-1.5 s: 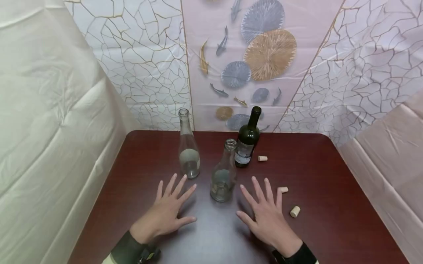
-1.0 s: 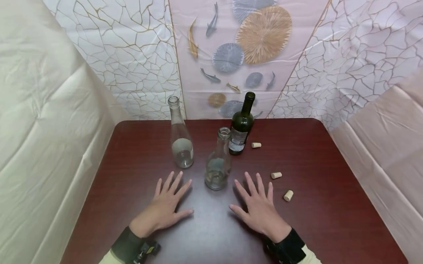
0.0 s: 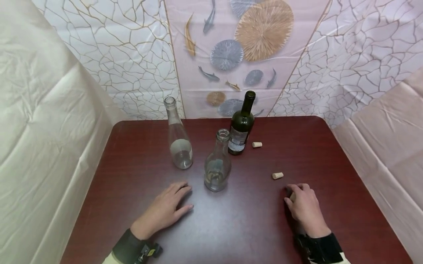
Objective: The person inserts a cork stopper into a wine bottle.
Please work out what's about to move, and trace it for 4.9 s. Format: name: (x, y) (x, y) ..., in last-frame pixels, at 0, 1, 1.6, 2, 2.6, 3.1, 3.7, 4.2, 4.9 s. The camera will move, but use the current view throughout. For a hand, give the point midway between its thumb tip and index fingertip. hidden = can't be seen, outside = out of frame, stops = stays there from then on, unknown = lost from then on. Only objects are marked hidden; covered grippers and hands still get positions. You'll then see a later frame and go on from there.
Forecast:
cork stopper: hidden (255, 186) (220, 201) (216, 206) (215, 204) (213, 203) (213, 204) (216, 199) (218, 202)
left hand: (196, 196) (200, 193) (223, 202) (223, 205) (222, 202) (221, 203) (220, 203) (219, 192) (226, 146)
right hand: (289, 192) (256, 182) (225, 192) (222, 196) (224, 193) (222, 198) (220, 202) (222, 198) (224, 199)

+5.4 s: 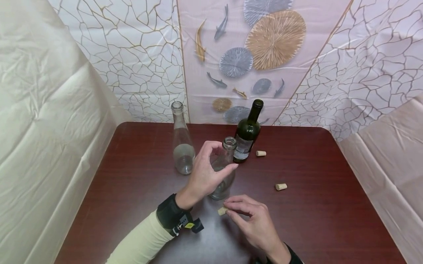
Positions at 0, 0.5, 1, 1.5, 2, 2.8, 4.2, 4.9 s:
cork stopper: (222, 211) (231, 198) (246, 167) (247, 149) (242, 133) (229, 138) (228, 142) (229, 142)
right hand: (228, 208) (237, 195) (251, 164) (253, 145) (247, 129) (233, 134) (230, 141) (228, 137)

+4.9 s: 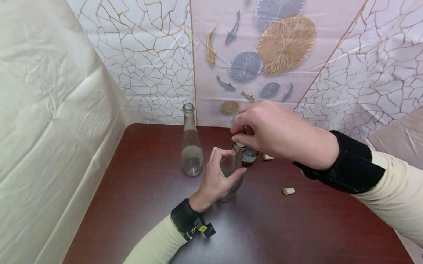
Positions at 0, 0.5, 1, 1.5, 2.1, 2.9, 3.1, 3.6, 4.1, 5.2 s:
cork stopper: (241, 144) (241, 143) (241, 143) (241, 143) (240, 143) (235, 128) (232, 122) (229, 115) stops
wide clear glass bottle: (231, 172) (232, 172) (232, 172) (232, 171) (232, 171) (228, 162) (226, 157) (223, 152) stops
left hand: (243, 161) (243, 161) (243, 161) (244, 162) (243, 162) (238, 151) (236, 146) (234, 136) (224, 159) (221, 185)
right hand: (239, 138) (241, 137) (241, 138) (244, 137) (243, 137) (263, 143) (262, 148) (260, 154) (277, 152) (287, 177)

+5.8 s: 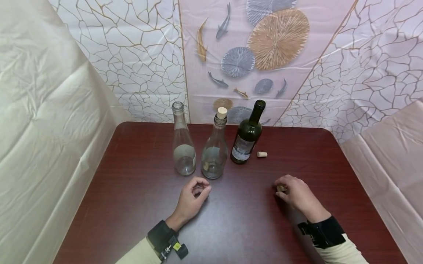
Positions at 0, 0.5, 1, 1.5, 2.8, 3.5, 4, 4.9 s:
cork stopper: (281, 188) (280, 188) (277, 182) (262, 174) (238, 181) (234, 182) (231, 185) (232, 188)
left hand: (214, 185) (213, 185) (214, 186) (222, 185) (240, 182) (237, 184) (233, 187) (235, 189)
right hand: (279, 188) (283, 190) (279, 181) (264, 174) (244, 179) (242, 179) (242, 182) (238, 186)

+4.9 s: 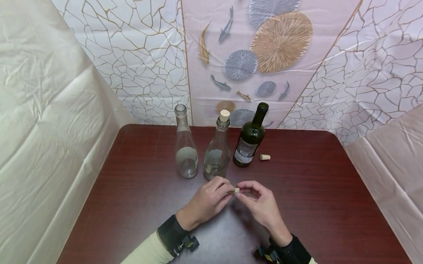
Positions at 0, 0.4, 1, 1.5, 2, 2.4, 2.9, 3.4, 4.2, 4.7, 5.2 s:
cork stopper: (235, 191) (235, 192) (233, 192) (233, 191) (232, 192) (232, 192) (232, 193) (233, 194) (228, 193) (213, 189) (204, 181)
left hand: (237, 192) (237, 193) (236, 193) (226, 178) (197, 151) (185, 135) (191, 130) (192, 132) (191, 138) stops
right hand: (241, 189) (240, 191) (239, 190) (240, 189) (240, 189) (239, 189) (239, 191) (239, 191) (233, 190) (217, 187) (207, 180)

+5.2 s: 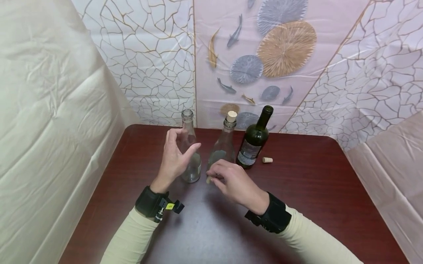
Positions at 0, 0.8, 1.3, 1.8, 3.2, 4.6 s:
cork stopper: (210, 180) (202, 165) (203, 154) (201, 146) (195, 116) (186, 110)
right hand: (213, 179) (206, 162) (207, 152) (204, 143) (196, 110) (185, 103)

